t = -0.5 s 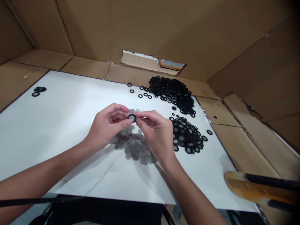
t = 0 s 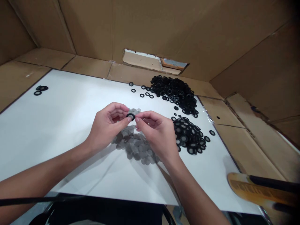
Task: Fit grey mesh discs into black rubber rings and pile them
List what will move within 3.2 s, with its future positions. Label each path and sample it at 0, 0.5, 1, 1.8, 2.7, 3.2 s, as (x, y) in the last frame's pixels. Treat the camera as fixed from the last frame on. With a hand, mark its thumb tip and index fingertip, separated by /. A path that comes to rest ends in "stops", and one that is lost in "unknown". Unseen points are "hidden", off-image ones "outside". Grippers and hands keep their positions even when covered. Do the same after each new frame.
black rubber ring with grey mesh disc: (131, 117) (130, 119) (132, 121) (131, 120) (133, 123) (131, 119)
left hand: (133, 118)/(129, 113) (134, 119)/(130, 115) (137, 123)/(131, 116) (136, 121)/(129, 116) (137, 124)/(131, 119) (136, 119)/(129, 113)
right hand: (136, 118)/(135, 119) (133, 118)/(133, 121) (134, 120)/(134, 125) (135, 120)/(135, 123) (134, 125)/(136, 128) (134, 120)/(135, 123)

